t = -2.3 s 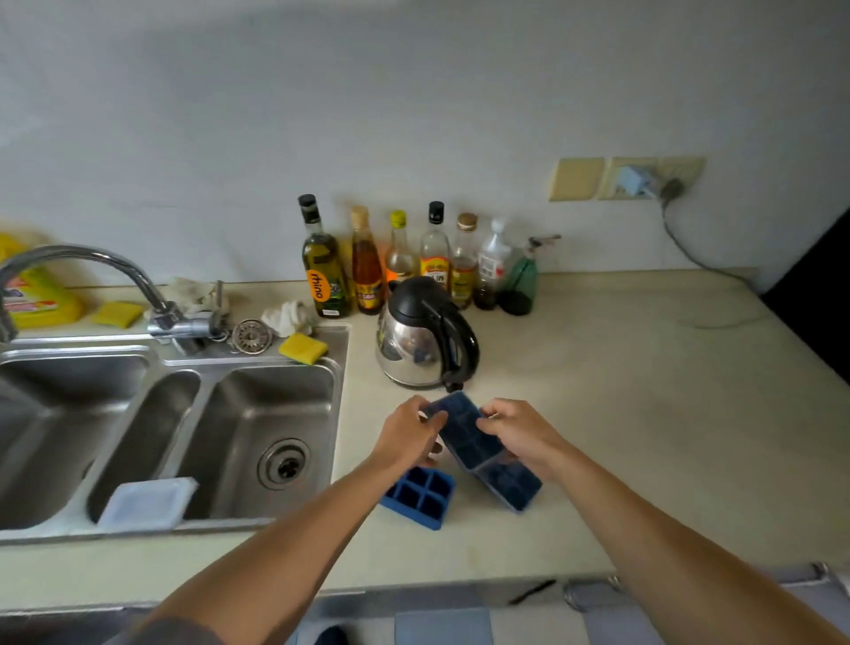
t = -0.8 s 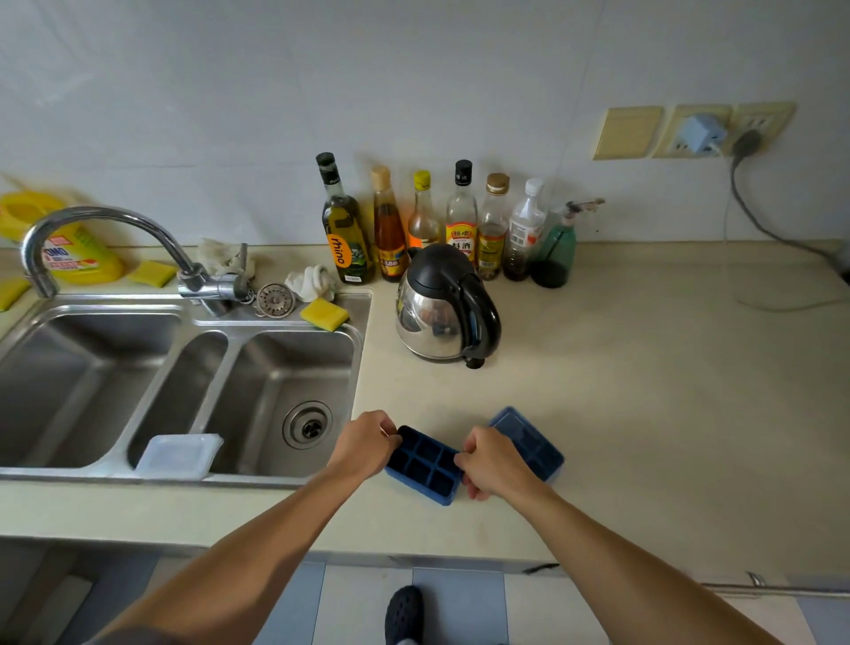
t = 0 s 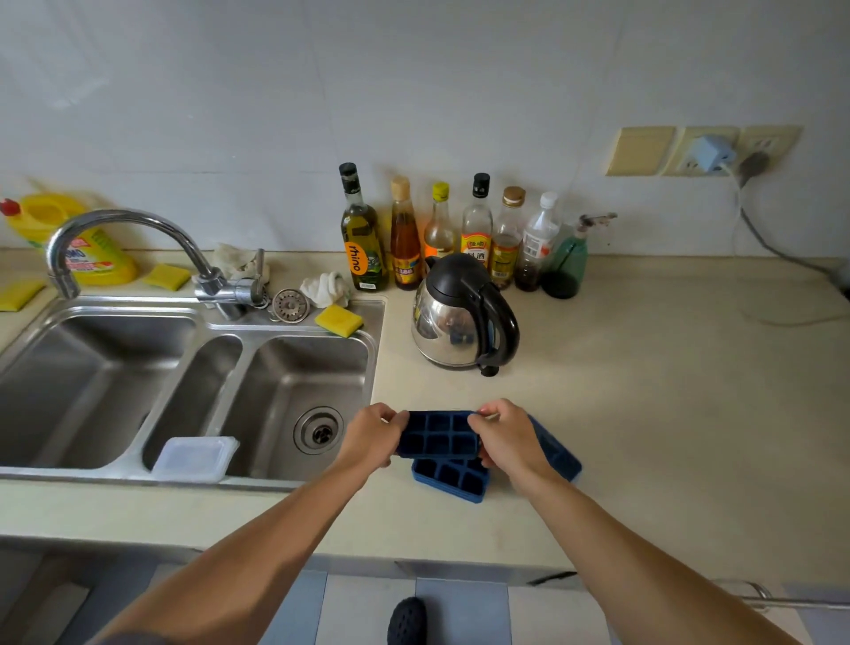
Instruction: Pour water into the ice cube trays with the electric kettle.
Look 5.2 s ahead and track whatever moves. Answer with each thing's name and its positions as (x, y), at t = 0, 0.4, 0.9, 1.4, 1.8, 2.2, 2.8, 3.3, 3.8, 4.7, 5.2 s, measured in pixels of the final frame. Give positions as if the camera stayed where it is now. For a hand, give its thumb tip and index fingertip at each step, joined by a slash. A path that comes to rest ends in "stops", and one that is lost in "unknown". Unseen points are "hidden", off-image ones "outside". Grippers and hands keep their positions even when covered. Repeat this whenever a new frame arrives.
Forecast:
steel electric kettle with black handle: (460, 317) (460, 317) (460, 317) (460, 317) (460, 317) (460, 317) (440, 326) (373, 375) (356, 385) (349, 378) (349, 378)
blue six-cell ice cube tray: (438, 434) (337, 392) (301, 413) (312, 420) stops
left hand: (404, 413)/(402, 429) (311, 382)/(311, 394) (285, 403)/(287, 412) (295, 406)/(293, 417) (303, 369)/(305, 370) (367, 345)/(374, 352) (351, 349)/(361, 355) (293, 372)/(314, 374) (282, 393)/(309, 401) (276, 390)/(303, 395) (274, 391)/(302, 396)
right hand: (473, 416)/(474, 414) (369, 380)/(366, 380) (324, 413)/(320, 409) (330, 415)/(340, 407) (383, 334)/(391, 330) (506, 284)/(509, 301) (481, 279)/(471, 323) (349, 293)/(368, 344) (273, 300)/(307, 335) (245, 294)/(286, 314) (242, 294)/(291, 316)

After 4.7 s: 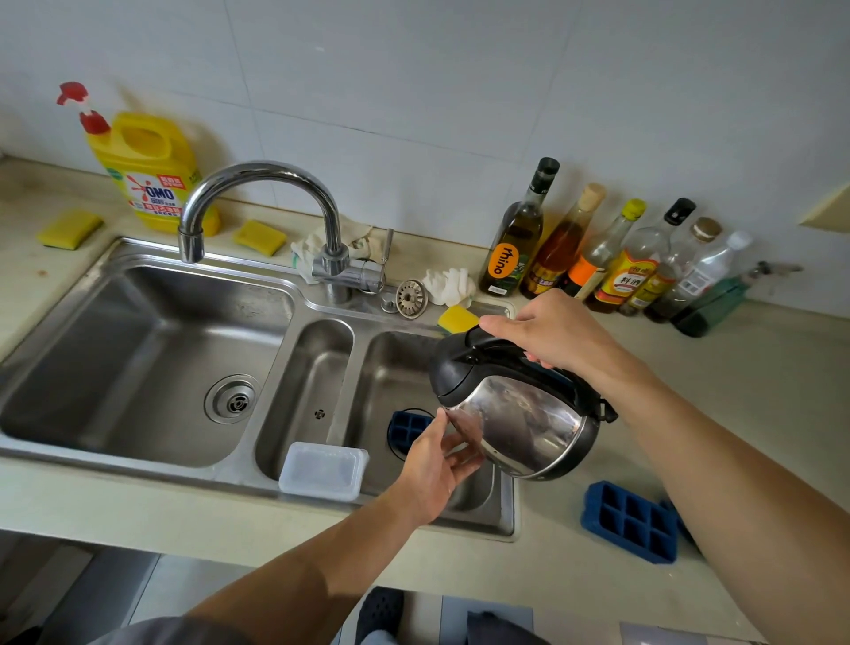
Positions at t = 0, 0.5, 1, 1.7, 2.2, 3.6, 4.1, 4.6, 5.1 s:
steel electric kettle with black handle: (514, 406) (513, 405) (514, 406) (522, 408) (538, 411) (550, 424) (531, 420) (515, 414) (529, 421)
left hand: (443, 413)/(471, 421) (443, 414)/(469, 422) (443, 415)/(469, 423) (449, 416)/(475, 421) (464, 416)/(490, 424) (473, 431)/(496, 439) (457, 431)/(478, 437) (443, 427)/(465, 431) (456, 429)/(480, 434)
right hand: (478, 314)/(529, 348) (470, 312)/(522, 347) (467, 313)/(521, 346) (474, 311)/(528, 349) (497, 310)/(545, 348) (505, 323)/(555, 360) (481, 321)/(531, 358) (460, 316)/(510, 350) (477, 320)/(525, 352)

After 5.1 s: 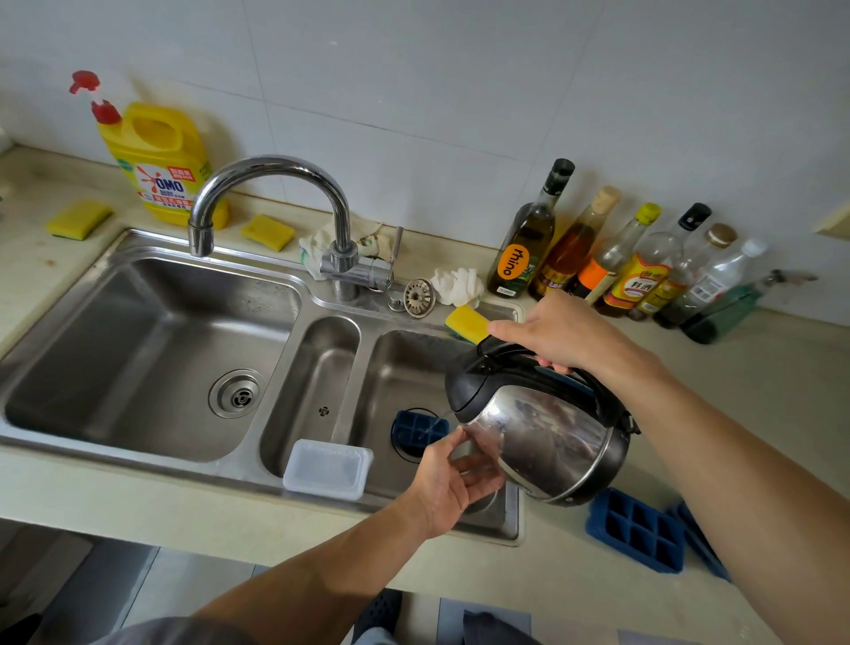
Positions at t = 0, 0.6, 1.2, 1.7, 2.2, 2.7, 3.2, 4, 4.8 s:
steel electric kettle with black handle: (537, 424) (534, 422) (529, 413) (589, 375) (618, 348) stops
translucent plastic tray lid: (328, 469) (328, 469) (328, 469) (328, 469) (328, 469) (328, 469) (330, 469) (414, 428) (422, 431)
left hand: (463, 431)/(486, 437) (459, 432)/(484, 436) (450, 417)/(470, 425) (543, 361)/(542, 358) (594, 337)/(592, 332) (416, 374)/(418, 378) (305, 450)/(296, 446) (384, 412)/(387, 406) (399, 416)/(400, 412)
right hand: (489, 322)/(537, 355) (484, 322)/(534, 355) (507, 312)/(551, 354) (687, 321)/(668, 374) (713, 337)/(703, 360) (499, 375)/(505, 389) (357, 473)/(365, 484) (445, 434)/(448, 440) (448, 437)/(450, 440)

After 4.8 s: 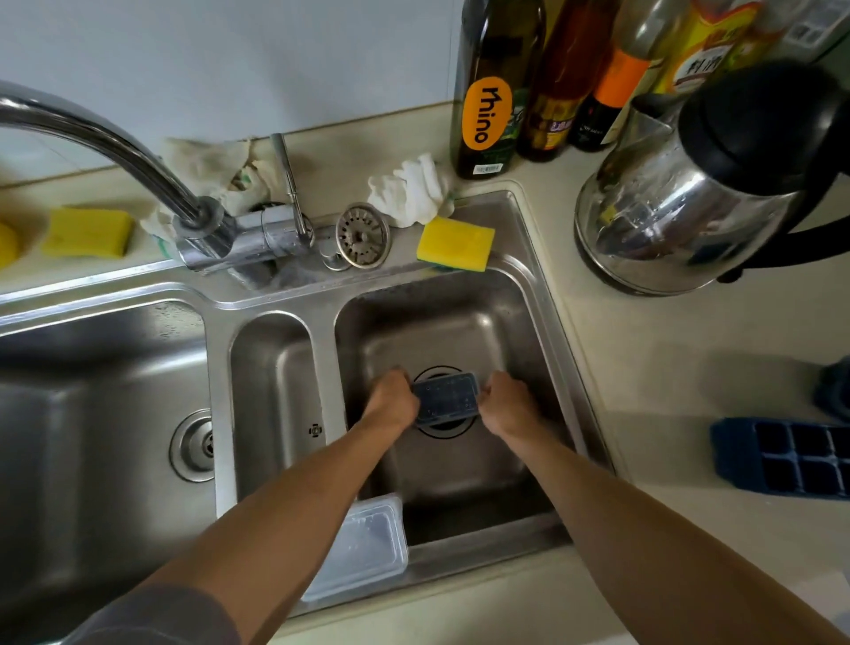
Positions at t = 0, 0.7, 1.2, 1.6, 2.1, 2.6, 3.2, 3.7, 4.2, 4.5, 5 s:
blue six-cell ice cube tray: (445, 400) (444, 401) (468, 363) (573, 332) (600, 311) (565, 305) (495, 259) (476, 203) (622, 319) outside outside
translucent plastic tray lid: (445, 398) (444, 398) (470, 361) (579, 330) (607, 308) (569, 302) (498, 254) (478, 197) (626, 316) outside outside
left hand: (410, 397)/(409, 389) (408, 394)/(407, 395) (436, 303)/(440, 355) (567, 242)/(559, 320) (643, 174)/(595, 270) (526, 236)/(515, 188) (594, 88)/(498, 134) (469, 180)/(469, 179) (662, 303)/(615, 331) outside outside
right hand: (481, 394)/(483, 395) (478, 394)/(473, 402) (508, 376)/(504, 394) (648, 245)/(618, 321) (689, 211)/(671, 300) (673, 209)/(651, 290) (530, 296)/(522, 320) (512, 251)/(490, 250) (691, 346)/(670, 376) outside outside

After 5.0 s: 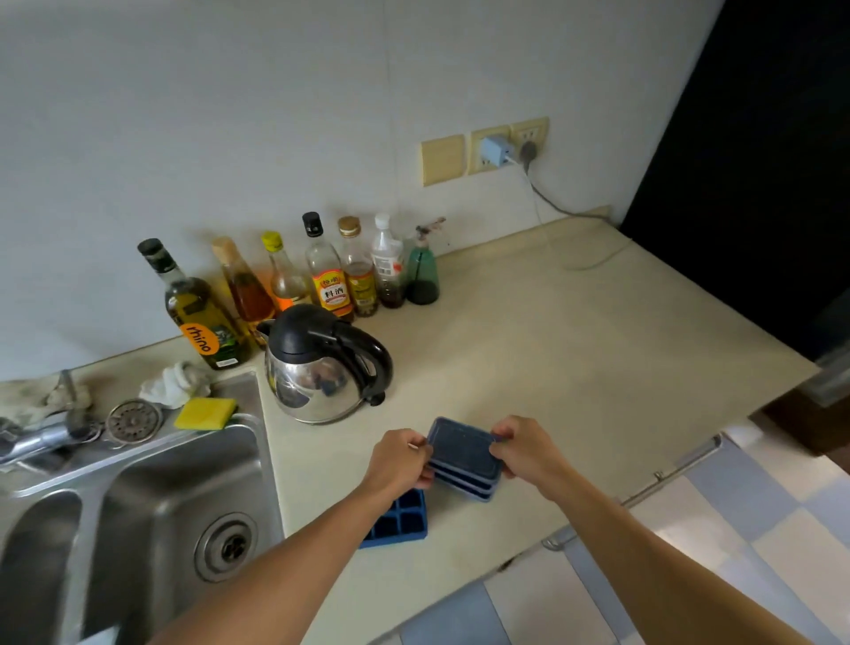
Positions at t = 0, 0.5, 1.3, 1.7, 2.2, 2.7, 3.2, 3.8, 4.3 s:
blue six-cell ice cube tray: (397, 517) (397, 517) (387, 508) (388, 509) (391, 509) (384, 492) (230, 502) (230, 538) (240, 537)
left hand: (426, 446)/(431, 452) (395, 436)/(398, 449) (344, 500)/(347, 499) (343, 510)/(346, 503) (343, 510)/(348, 503) (338, 496)/(340, 499) (171, 506)/(182, 502) (181, 542)/(193, 541) (171, 529)/(184, 531)
right hand: (500, 452)/(494, 453) (471, 428)/(477, 424) (427, 506)/(422, 504) (428, 509)/(419, 504) (424, 503)/(421, 500) (393, 476)/(404, 465) (233, 494)/(234, 497) (230, 539)/(211, 532) (218, 488)/(232, 475)

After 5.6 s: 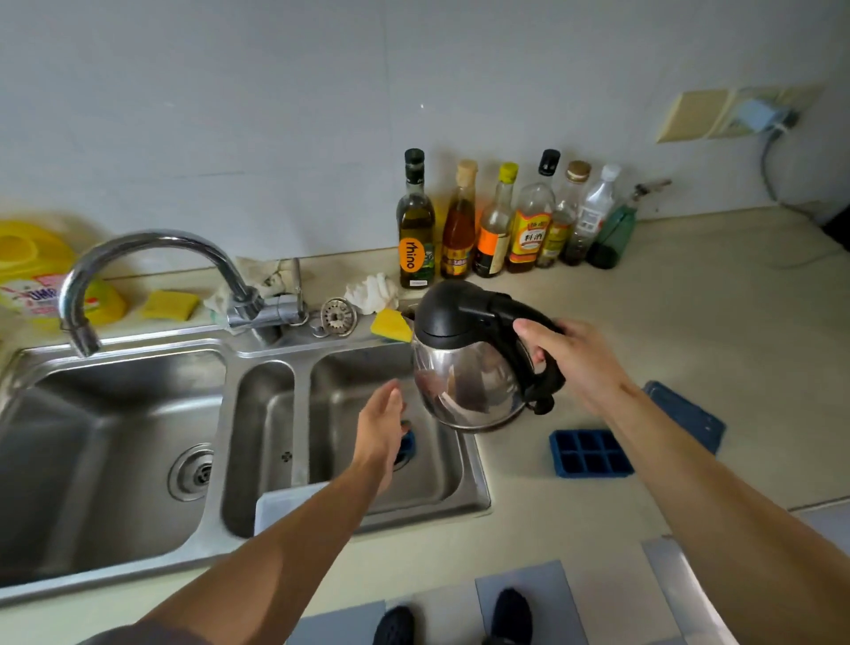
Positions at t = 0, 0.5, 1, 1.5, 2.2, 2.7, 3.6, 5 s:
steel electric kettle with black handle: (478, 356) (462, 409) (456, 408) (450, 408) (444, 406) (445, 405) (440, 404) (476, 406)
left hand: (393, 393)/(400, 382) (389, 440)/(411, 435) (386, 447)/(404, 438) (384, 452)/(402, 443) (383, 453)/(399, 445) (383, 453)/(401, 447) (380, 453)/(399, 446) (413, 449)/(436, 444)
right hand: (516, 320)/(530, 352) (434, 353)/(468, 380) (394, 346)/(440, 368) (375, 345)/(431, 362) (361, 346)/(415, 356) (353, 343)/(407, 350) (345, 344)/(398, 349) (385, 336)/(436, 339)

